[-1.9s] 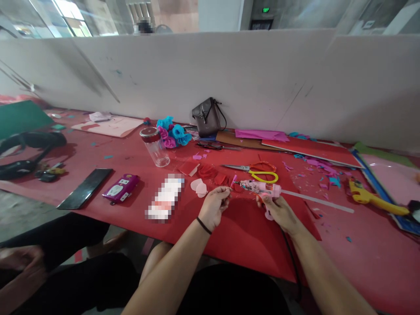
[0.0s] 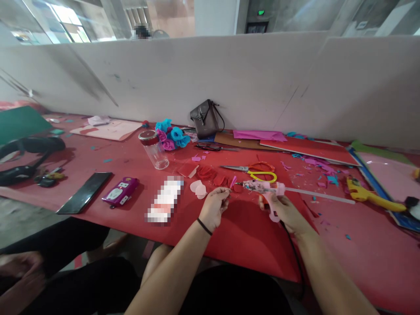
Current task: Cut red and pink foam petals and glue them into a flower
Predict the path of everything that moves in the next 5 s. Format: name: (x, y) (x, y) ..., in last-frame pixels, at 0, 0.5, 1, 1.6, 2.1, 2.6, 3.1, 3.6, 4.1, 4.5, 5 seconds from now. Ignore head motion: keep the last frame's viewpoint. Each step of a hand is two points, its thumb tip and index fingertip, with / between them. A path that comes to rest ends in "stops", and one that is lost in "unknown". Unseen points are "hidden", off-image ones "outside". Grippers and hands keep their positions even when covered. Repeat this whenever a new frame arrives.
pink hot glue gun: (269, 191) (314, 201) (327, 204) (345, 208) stops
thin stick with pink tip: (232, 184) (222, 182) (214, 177) (209, 175) (217, 181) (216, 181) (217, 181) (230, 179) (227, 175) (226, 177) (238, 183)
red petal: hidden (235, 188) (235, 188) (241, 187) (239, 189) (239, 190) (241, 188) (237, 188) (231, 187) (239, 186) (244, 191)
left hand: (232, 192)/(227, 194) (223, 188)/(220, 189) (215, 185)/(213, 185) (210, 182)/(208, 183) (220, 188)/(216, 190) (223, 189)/(217, 191) (231, 189)/(227, 190) (238, 189)/(237, 186) (236, 189)/(231, 180) (241, 186)/(238, 190) (237, 186)/(236, 194)
right hand: (269, 194)/(261, 206) (309, 192)/(312, 208) unknown

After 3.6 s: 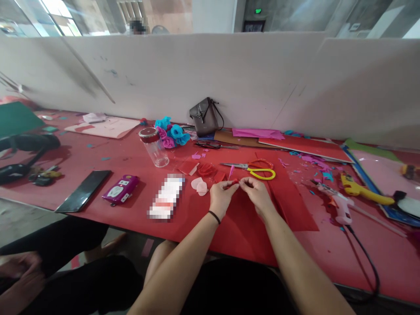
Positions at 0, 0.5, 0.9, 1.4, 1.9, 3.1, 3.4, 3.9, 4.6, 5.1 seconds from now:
thin stick with pink tip: (230, 175) (227, 172) (227, 174) (238, 179) (239, 179) (254, 175) (259, 173) (235, 183) (233, 182) (231, 182)
red petal: (238, 183) (232, 182) (242, 181) (246, 186) (246, 187) (232, 181) (238, 180) stops
left hand: (239, 185)/(237, 183) (237, 185)/(231, 177) (241, 182)/(238, 186) (237, 182)/(236, 190) (237, 183)/(235, 189) (229, 194)/(238, 191) (234, 192)/(241, 187) (238, 186)/(234, 185) (236, 184)/(232, 184) (234, 185)/(229, 181)
right hand: (238, 182)/(243, 186) (257, 172)/(260, 175) (246, 175)/(246, 176) (246, 177)/(248, 181) (243, 179)/(245, 183) (253, 177)/(259, 179) (258, 176)/(264, 176) (237, 185)/(240, 178) stops

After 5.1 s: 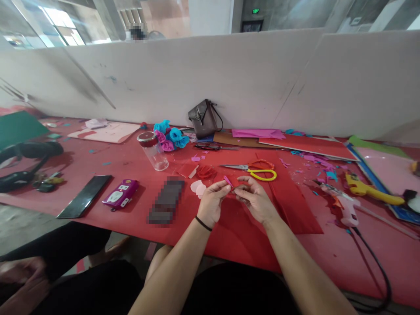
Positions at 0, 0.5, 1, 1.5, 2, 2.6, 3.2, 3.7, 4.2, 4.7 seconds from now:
left hand: (233, 188)/(228, 183) (235, 188)/(224, 182) (234, 188)/(216, 186) (233, 188)/(223, 180) (232, 189)/(218, 181) (235, 190)/(222, 182) (235, 192)/(227, 193) (234, 189)/(229, 191) (234, 191)/(226, 191) (232, 188)/(229, 186)
right hand: (235, 190)/(239, 182) (236, 194)/(237, 184) (232, 194)/(235, 188) (231, 195)/(233, 196) (230, 196)/(232, 196) (227, 199)/(229, 199) (229, 197)/(230, 197) (230, 194)/(232, 196) (229, 197)/(230, 197) (233, 190)/(234, 187)

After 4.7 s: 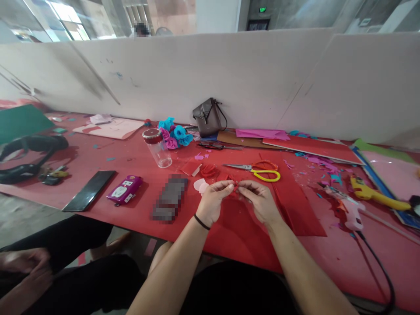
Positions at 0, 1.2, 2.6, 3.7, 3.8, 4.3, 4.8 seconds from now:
thin stick with pink tip: (236, 186) (237, 186) (231, 184) (228, 188) stops
red petal: (236, 187) (236, 184) (226, 185) stops
left hand: (237, 187)/(233, 185) (239, 188)/(237, 187) (218, 175)/(216, 175) (217, 176)/(218, 175) (217, 176)/(218, 175) (217, 176)/(218, 175) (220, 177)/(218, 177)
right hand: (238, 189)/(238, 186) (237, 191)/(237, 190) (235, 192)/(233, 192) (232, 195)/(229, 194) stops

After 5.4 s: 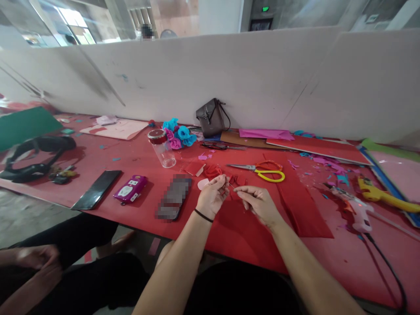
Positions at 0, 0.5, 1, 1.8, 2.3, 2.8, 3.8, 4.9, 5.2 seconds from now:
thin stick with pink tip: (232, 187) (234, 185) (273, 171) (251, 169) (249, 170) (250, 169) (244, 177) hidden hidden
red petal: (232, 185) (231, 180) (233, 177) (237, 181) (238, 182) (238, 181) (239, 182) (233, 182) (216, 179)
left hand: (227, 176)/(223, 178) (231, 177)/(227, 178) (234, 181)/(233, 179) (236, 183)/(236, 182) (236, 184)/(236, 182) (237, 183)/(236, 182) (240, 184)/(239, 184) (227, 180)/(227, 181) (217, 175)/(214, 177)
right hand: (237, 192)/(232, 193) (237, 194)/(235, 194) (271, 175)/(274, 175) (248, 172)/(247, 173) (247, 173)/(245, 174) (246, 173)/(246, 175) (244, 176)/(242, 179) unknown

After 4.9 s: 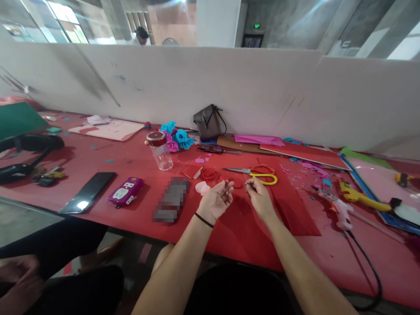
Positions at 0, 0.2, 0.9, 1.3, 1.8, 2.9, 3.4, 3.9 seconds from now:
thin stick with pink tip: hidden hidden (264, 178) (252, 183) (239, 189) (243, 191) (240, 191) (244, 192)
red petal: (230, 185) (214, 181) (240, 191) (240, 184) (234, 184) (241, 190) (238, 189) (242, 188)
left hand: (225, 183)/(225, 183) (215, 178)/(213, 179) (244, 194)/(237, 195) (246, 189)/(238, 190) (239, 187)/(232, 189) (240, 190)/(239, 193) (239, 191)/(237, 191) (243, 194)/(236, 186)

